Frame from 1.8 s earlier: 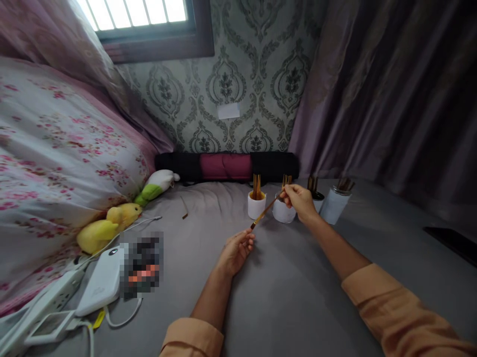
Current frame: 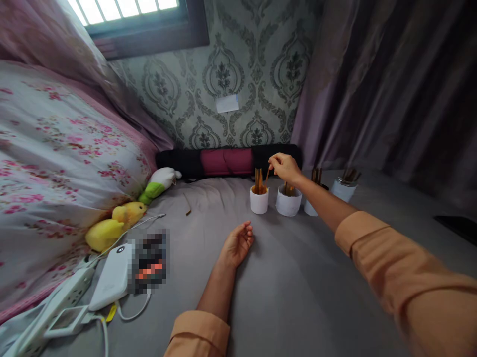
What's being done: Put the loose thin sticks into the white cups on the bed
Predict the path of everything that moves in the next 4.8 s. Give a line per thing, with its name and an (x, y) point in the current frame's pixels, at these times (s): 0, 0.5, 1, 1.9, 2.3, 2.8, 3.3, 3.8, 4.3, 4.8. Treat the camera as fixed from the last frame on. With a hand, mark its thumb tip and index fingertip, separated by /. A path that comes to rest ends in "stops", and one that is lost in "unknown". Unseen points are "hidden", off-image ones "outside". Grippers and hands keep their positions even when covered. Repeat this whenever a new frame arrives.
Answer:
right hand: (271, 160)/(269, 163) (264, 168)/(263, 173) (264, 169)/(263, 173) (268, 171)/(266, 173) (270, 171)/(268, 174) (273, 172)/(271, 174) (277, 176)/(274, 178) (273, 187)/(269, 189) (264, 206)/(261, 213) (264, 212)/(260, 219)

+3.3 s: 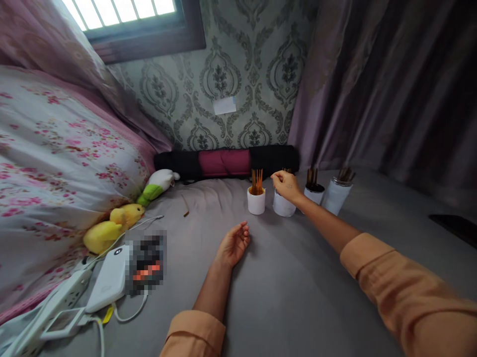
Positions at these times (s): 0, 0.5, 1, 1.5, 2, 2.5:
left hand: (242, 226)/(245, 223) (243, 226)/(245, 223) (242, 226)/(245, 224) (243, 225)/(245, 224) (238, 223)/(238, 221) (219, 215)/(218, 213)
right hand: (273, 176)/(271, 178) (269, 187)/(266, 190) (261, 206)/(258, 213) (260, 213)/(257, 219) stops

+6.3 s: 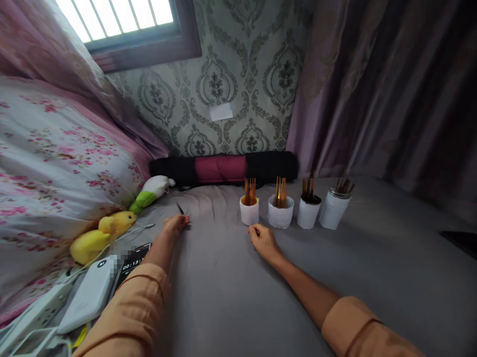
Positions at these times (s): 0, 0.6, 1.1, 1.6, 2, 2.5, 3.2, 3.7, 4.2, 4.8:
thin golden stick: (181, 210) (186, 213) (197, 217) (213, 221) (216, 226) (219, 220) (236, 225) (241, 234) (244, 233) (246, 231)
left hand: (185, 218)/(185, 215) (194, 218)/(193, 213) (208, 225)/(207, 220) (229, 233)/(228, 228) (233, 241)/(233, 235) (234, 245)/(236, 237) (235, 249)/(241, 240) (234, 251)/(241, 242) (233, 251)/(240, 244) (233, 248)/(237, 243)
right hand: (251, 228)/(248, 234) (251, 227)/(248, 234) (251, 228)/(248, 234) (250, 228)/(248, 234) (249, 229)/(246, 234) (248, 229)/(245, 233) (247, 228)/(243, 228) stops

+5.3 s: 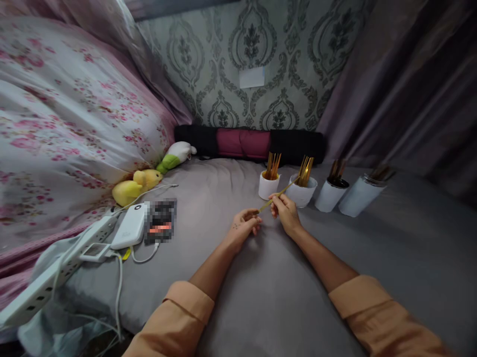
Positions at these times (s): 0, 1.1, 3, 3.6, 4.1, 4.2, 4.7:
thin golden stick: (274, 199) (276, 198) (296, 156) (283, 154) (276, 163) (275, 164) (273, 167)
left hand: (261, 220)/(260, 212) (260, 223)/(262, 217) (251, 214)/(254, 213) stops
right hand: (273, 197)/(270, 199) (281, 188)/(276, 191) (318, 124)/(316, 132) (295, 127)/(293, 133) (282, 143)/(279, 146) (280, 144)/(276, 148) (274, 153)/(271, 157)

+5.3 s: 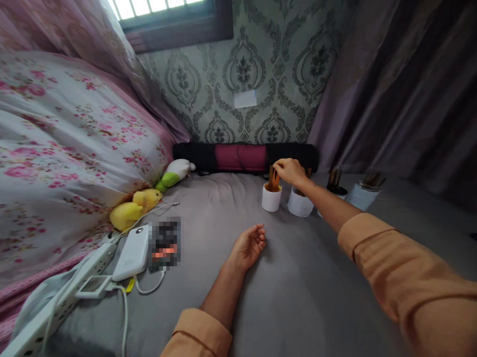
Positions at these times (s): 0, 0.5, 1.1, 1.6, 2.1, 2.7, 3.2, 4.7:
left hand: (259, 227)/(262, 226) (259, 227)/(263, 226) (259, 227)/(262, 226) (259, 227)/(262, 226) (259, 227)/(262, 225) (259, 227)/(262, 225) (261, 236)/(263, 232) (361, 208)/(364, 195)
right hand: (275, 166)/(273, 167) (277, 166)/(277, 166) (277, 166)/(275, 165) (278, 166)/(275, 165) (277, 165)/(274, 165) (294, 161)/(289, 161) (346, 198)/(333, 196) (368, 190)/(365, 188)

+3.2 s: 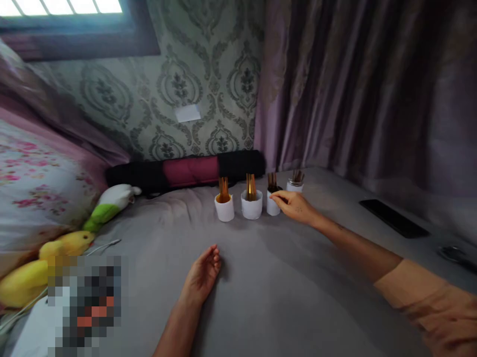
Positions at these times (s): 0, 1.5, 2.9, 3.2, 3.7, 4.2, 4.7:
tall white cup with metal rim holding sticks: (294, 189) (295, 193) (289, 169) stops
left hand: (214, 251)/(215, 247) (288, 203)/(289, 191) (286, 203)/(287, 193) (286, 203)/(287, 193) (282, 200)/(283, 192) (264, 190)/(262, 184) (260, 191)/(260, 188)
right hand: (275, 198)/(268, 198) (294, 186)/(293, 184) (289, 161)/(287, 161) (285, 162)/(284, 162) (286, 160)/(284, 161) (287, 160)/(285, 159) (287, 172)/(284, 172)

